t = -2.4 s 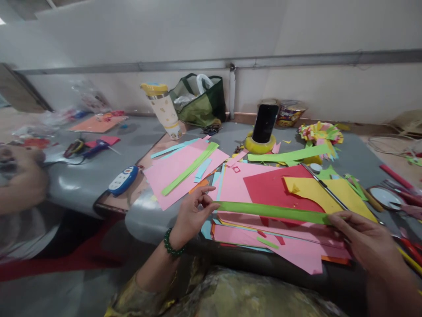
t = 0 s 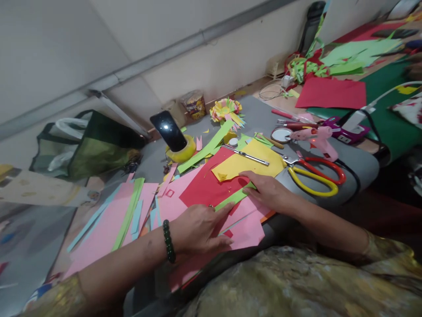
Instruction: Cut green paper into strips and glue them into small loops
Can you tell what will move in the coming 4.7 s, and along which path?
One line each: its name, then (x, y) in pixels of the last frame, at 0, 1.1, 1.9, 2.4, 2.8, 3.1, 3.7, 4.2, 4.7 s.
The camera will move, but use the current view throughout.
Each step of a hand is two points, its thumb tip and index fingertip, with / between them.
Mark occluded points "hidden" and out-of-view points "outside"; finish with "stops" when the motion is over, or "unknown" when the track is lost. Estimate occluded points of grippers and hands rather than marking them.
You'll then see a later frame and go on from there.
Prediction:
long green paper strip: (229, 202) (241, 192) (213, 213) (208, 216) (208, 215) (209, 215) (201, 220) (203, 216) (203, 215)
slim metal craft knife: (248, 156) (248, 156) (248, 156) (248, 156) (248, 156) (248, 156) (250, 155) (277, 178) (285, 197)
left hand: (234, 241)/(232, 203) (262, 237)/(253, 193) (212, 273)/(187, 237) (198, 264)/(183, 238) (194, 257)/(184, 235) (188, 267)/(176, 239) (235, 200)/(232, 195) (235, 202)/(237, 199) (233, 203)/(237, 198)
right hand: (244, 189)/(237, 177) (252, 183)/(242, 170) (250, 182)/(245, 171) (251, 183)/(244, 171) (251, 182)/(246, 170) (264, 165)/(258, 161) (266, 160)/(259, 158) (303, 189)/(301, 190) (303, 200)/(300, 201)

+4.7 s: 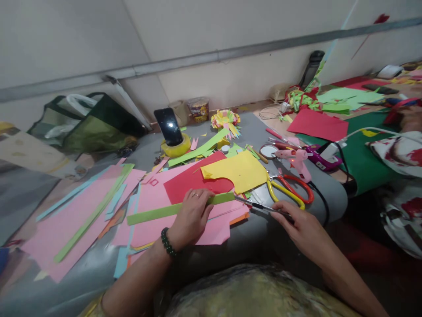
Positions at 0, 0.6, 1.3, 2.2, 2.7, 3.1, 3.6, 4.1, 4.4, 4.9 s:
long green paper strip: (179, 209) (181, 208) (180, 208) (182, 209) (184, 209) (180, 212) (183, 212) (190, 215) (195, 213) (197, 214)
slim metal craft knife: (258, 206) (255, 204) (253, 204) (253, 210) (246, 213) (239, 212) (235, 214) (238, 209) stops
left hand: (210, 203)/(216, 199) (230, 224)/(229, 194) (234, 227)/(229, 195) unknown
right hand: (273, 211)/(271, 213) (273, 208)/(263, 205) (273, 208)/(263, 206) (270, 212)/(262, 211) (261, 216)/(252, 214) (255, 215)/(246, 212) (249, 217)/(240, 214) (249, 212)/(240, 209) stops

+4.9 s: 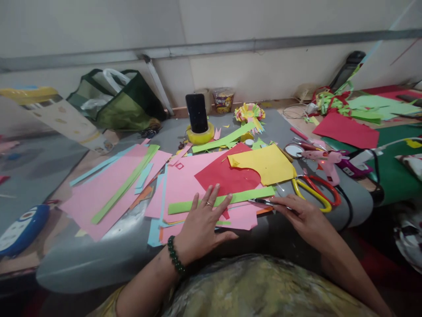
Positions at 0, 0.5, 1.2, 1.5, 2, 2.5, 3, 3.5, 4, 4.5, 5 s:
long green paper strip: (222, 200) (223, 199) (222, 200) (223, 200) (223, 200) (226, 193) (226, 194) (227, 193) (225, 194) stops
slim metal craft knife: (264, 202) (261, 205) (246, 206) (244, 205) (238, 208) (239, 201) (237, 206) (225, 210) (225, 211) (213, 215) (211, 217)
left hand: (239, 236)/(231, 195) (243, 241)/(235, 196) (240, 238)/(232, 193) (219, 241)/(214, 200) (222, 237)/(216, 200) (219, 241)/(212, 199) (219, 247)/(212, 200) (220, 247)/(213, 201) (203, 253)/(199, 201) unknown
right hand: (276, 204)/(265, 202) (277, 207)/(267, 207) (261, 209)/(252, 207) (258, 208)/(248, 205) (254, 211)/(243, 208) (255, 205)/(245, 202) (252, 208)/(241, 206) (241, 212)/(231, 210) (241, 212)/(231, 211) (226, 216)/(219, 218) (222, 217)/(217, 220)

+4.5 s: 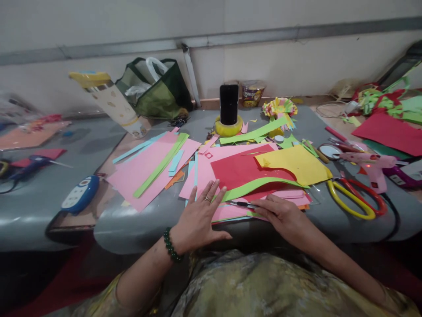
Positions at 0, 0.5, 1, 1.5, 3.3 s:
long green paper strip: (252, 186) (252, 186) (248, 186) (248, 184) (173, 155)
slim metal craft knife: (243, 204) (241, 205) (239, 207) (235, 209) (286, 173)
right hand: (257, 207)/(248, 208) (254, 207)/(246, 209) (255, 208)/(244, 207) (248, 210)/(239, 210) (294, 176)/(290, 173)

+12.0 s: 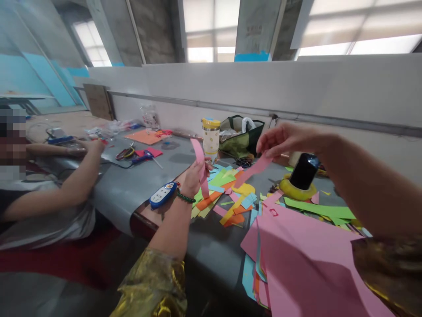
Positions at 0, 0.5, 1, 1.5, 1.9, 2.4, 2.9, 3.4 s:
long pink paper strip: (201, 167) (208, 172) (190, 170) (186, 170) (186, 166) (202, 183) (211, 186) (235, 152)
long pink paper strip: (253, 170) (212, 196) (205, 190) (203, 189) (202, 191) (203, 194) (209, 195) (235, 180)
short notched pink paper strip: hidden hidden hidden (249, 142) (248, 160) (258, 171) (342, 202) (351, 215)
left hand: (205, 159)/(209, 159) (226, 172)/(230, 176) (210, 170)/(209, 164) (208, 164)/(206, 163) (209, 165)/(210, 165) (208, 169)/(212, 166) (214, 173)/(221, 167) (250, 183)/(255, 182)
right hand: (264, 159)/(260, 155) (227, 163)/(226, 161) (234, 169)/(234, 166) (250, 133)/(250, 135) (243, 145)/(246, 145) (260, 168)/(266, 165) (344, 195)/(350, 202) (315, 194)/(315, 194)

